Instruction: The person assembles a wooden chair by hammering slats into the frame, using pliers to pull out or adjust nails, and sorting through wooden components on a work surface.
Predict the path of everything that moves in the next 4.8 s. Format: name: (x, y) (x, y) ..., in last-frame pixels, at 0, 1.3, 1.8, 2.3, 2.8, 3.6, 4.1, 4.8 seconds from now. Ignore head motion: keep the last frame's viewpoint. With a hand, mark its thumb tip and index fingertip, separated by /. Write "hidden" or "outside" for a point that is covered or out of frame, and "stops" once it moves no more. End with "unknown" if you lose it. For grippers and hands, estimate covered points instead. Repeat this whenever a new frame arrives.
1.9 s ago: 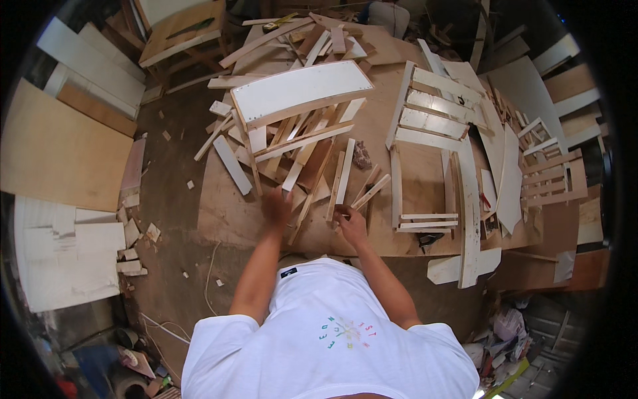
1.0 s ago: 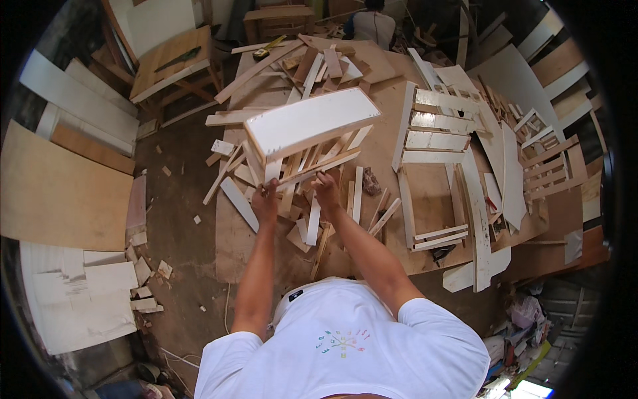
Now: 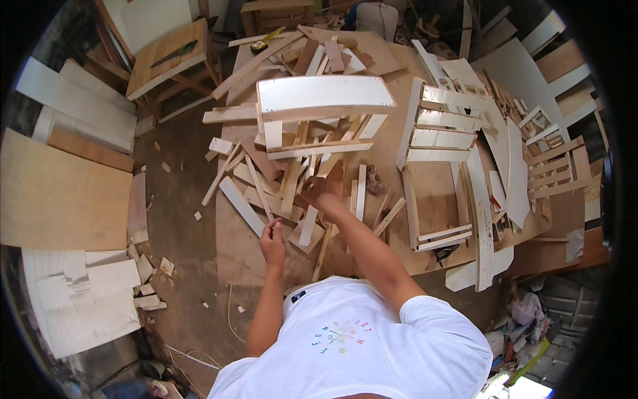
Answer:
short white-edged slat: (310, 172) (388, 241) (445, 221) (447, 222) (415, 211) (399, 231) stops
wooden slat with white edge and knot: hidden hidden hidden hidden hidden (430, 255) (413, 269) (413, 268)
left hand: (279, 221)/(281, 219) (352, 261)/(345, 270) (417, 223)/(408, 222) (417, 231)/(411, 229) (387, 229)/(381, 226) (394, 263)/(388, 252) (381, 273)/(380, 271) (366, 271)/(365, 283)
right hand: (305, 190)/(307, 186) (406, 228)/(409, 217) (463, 219)/(461, 215) (459, 222)/(460, 215) (445, 251)/(444, 245) (443, 259)/(442, 253) (445, 273)/(450, 264) (464, 267)/(458, 258)

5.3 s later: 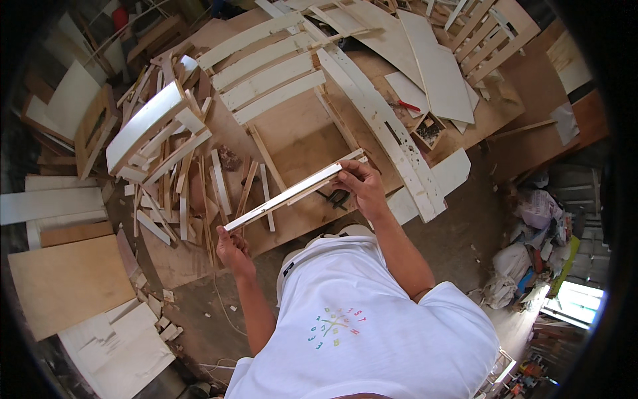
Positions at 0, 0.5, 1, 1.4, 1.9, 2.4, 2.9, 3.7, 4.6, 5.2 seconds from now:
small wooden stool frame with white top: (157, 133) (157, 133) (157, 133) (157, 133) (157, 133) (157, 133) (157, 133) (157, 133) (162, 89) (176, 94)
wooden slat with white edge and knot: (293, 191) (300, 178) (280, 180) (257, 198) (223, 224) (203, 190) stops
long narrow bare wood strip: hidden hidden hidden hidden hidden (177, 179) (177, 179) (177, 179) (173, 169) (160, 186)
left hand: (219, 226)/(234, 236) (236, 213)/(250, 228) (230, 233)/(244, 240) (223, 242)/(230, 243) (187, 256)/(188, 251) (199, 252)/(202, 251) (197, 233)/(191, 233) (186, 240)/(184, 237) (175, 200)/(173, 202) (163, 230)/(161, 231)
right hand: (343, 173)/(337, 163) (352, 144)/(346, 141) (330, 129)/(318, 127) (298, 152)/(292, 149) (262, 188)/(256, 186) (246, 197)/(247, 189) (226, 220)/(228, 208) (196, 189)/(194, 173) (152, 68)/(147, 67) (180, 74)/(179, 63)

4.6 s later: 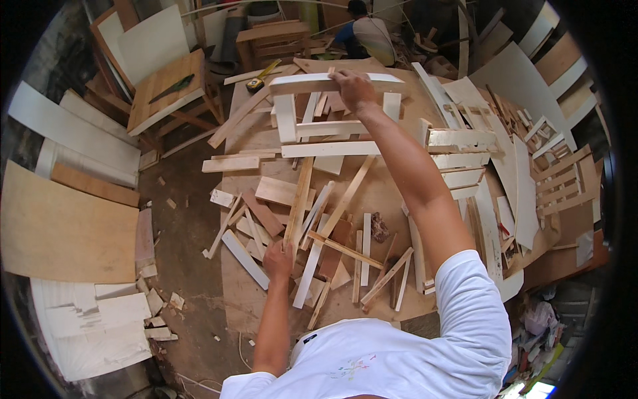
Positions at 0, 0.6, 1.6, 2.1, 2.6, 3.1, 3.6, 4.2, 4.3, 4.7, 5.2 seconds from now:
small wooden stool frame with white top: (335, 113) (340, 126) stops
thin white-edged slat: (316, 205) (316, 205) (295, 228) (352, 267) (350, 278) (385, 295) (445, 263) (444, 257) (443, 258) stops
long narrow bare wood strip: (297, 204) (280, 220) (257, 215) stops
left hand: (290, 243)/(283, 242) (263, 271)/(258, 270) (261, 262)/(266, 259) (297, 284)/(298, 280) (314, 291)/(316, 292) (340, 302)/(340, 312) (411, 263)/(403, 270) (417, 266)/(410, 266) (416, 266)/(408, 267) (406, 268)/(400, 272) (406, 265)/(399, 268)
right hand: (342, 82)/(332, 75) (360, 109)/(363, 96) (328, 210)/(328, 205) (390, 250)/(384, 245) (389, 263)/(385, 257) (421, 279)/(418, 274) (469, 262)/(468, 258) (465, 251)/(465, 248) stops

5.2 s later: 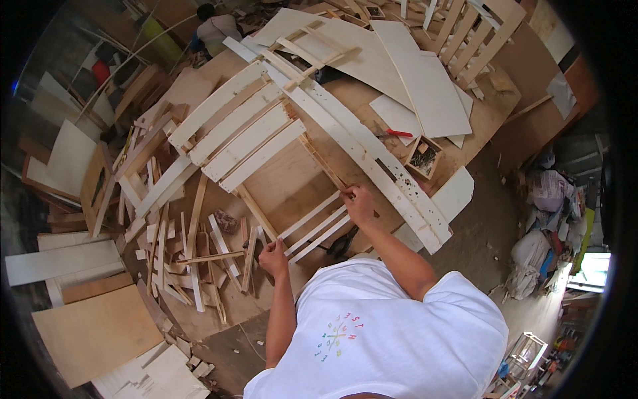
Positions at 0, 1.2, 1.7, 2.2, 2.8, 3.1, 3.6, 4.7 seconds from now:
thin white-edged slat: (309, 215) (290, 197) (243, 269) (232, 263) (227, 267) (231, 265) (228, 270) (235, 264)
wide pale wooden plank: (163, 252) (163, 252) (163, 252) (163, 252) (165, 253) (168, 251) (175, 269) (167, 273)
long white-faced plank: (195, 278) (195, 278) (195, 278) (199, 278) (202, 277) (202, 277) (202, 277) (221, 268)
left hand: (279, 239)/(276, 243) (279, 283)/(280, 281) (258, 298)/(260, 289) (213, 297)/(208, 295) (178, 278)/(167, 278) (178, 278)/(176, 281) (184, 302)/(199, 306) (221, 302)/(228, 306)
right hand: (341, 195)/(345, 193) (303, 196)/(309, 190) (262, 285)/(255, 268) (244, 290)/(243, 277) (234, 292)/(236, 283) (236, 287)/(238, 279) (231, 290)/(232, 284) (234, 279)/(240, 271)

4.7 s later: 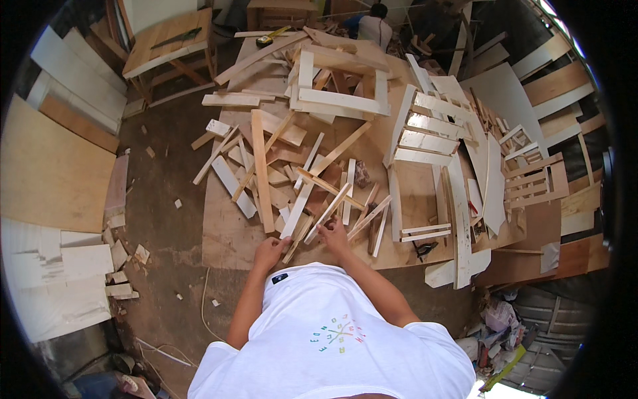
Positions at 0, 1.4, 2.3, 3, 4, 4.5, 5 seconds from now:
short white-edged slat: (381, 230) (381, 230) (381, 230) (381, 230) (381, 230) (382, 227) (368, 227)
thin white-edged slat: (329, 212) hidden hidden hidden (311, 191) (304, 196) (304, 196)
long white-faced plank: (298, 206) (301, 176) (298, 189) (300, 195) (284, 204) (304, 206) (312, 202)
left hand: (289, 239)/(280, 248) (280, 219)/(283, 222) (268, 237)/(271, 241) (270, 244)/(273, 245) (258, 238)/(260, 254) (275, 235)/(276, 250) (291, 236)/(285, 237)
right hand: (318, 225)/(323, 222) (305, 192)/(314, 182) (328, 161)/(325, 158) (335, 161)/(337, 150) (322, 182)/(332, 168) (374, 245)/(383, 241) (358, 246)/(361, 240)

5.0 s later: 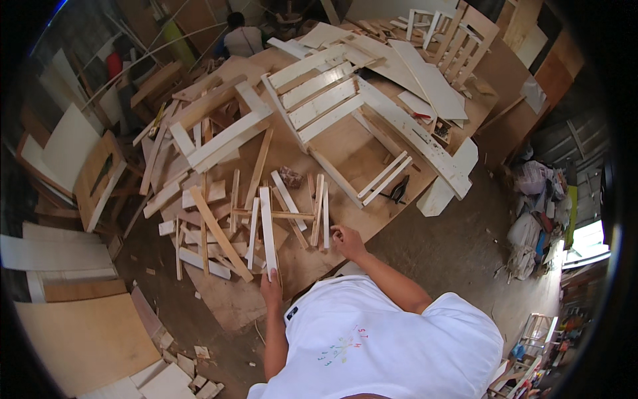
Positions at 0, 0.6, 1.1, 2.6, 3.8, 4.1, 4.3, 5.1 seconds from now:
small wooden stool frame with white top: (219, 125) (219, 125) (219, 125) (168, 129) (160, 179) (160, 176) (161, 163) (159, 161)
orange-brown wooden slat: hidden hidden hidden hidden (160, 107) (160, 107) (160, 107) (174, 110)
left hand: (273, 269)/(272, 271) (291, 260)/(277, 260) (364, 218)/(356, 215) (222, 221)/(215, 214) stops
right hand: (334, 237)/(335, 228) (373, 205)/(371, 200) (387, 192)/(383, 181) (177, 146)/(172, 145) (172, 177)/(165, 183) (169, 169)/(163, 175) (168, 156)/(162, 162) (198, 137)/(197, 129)

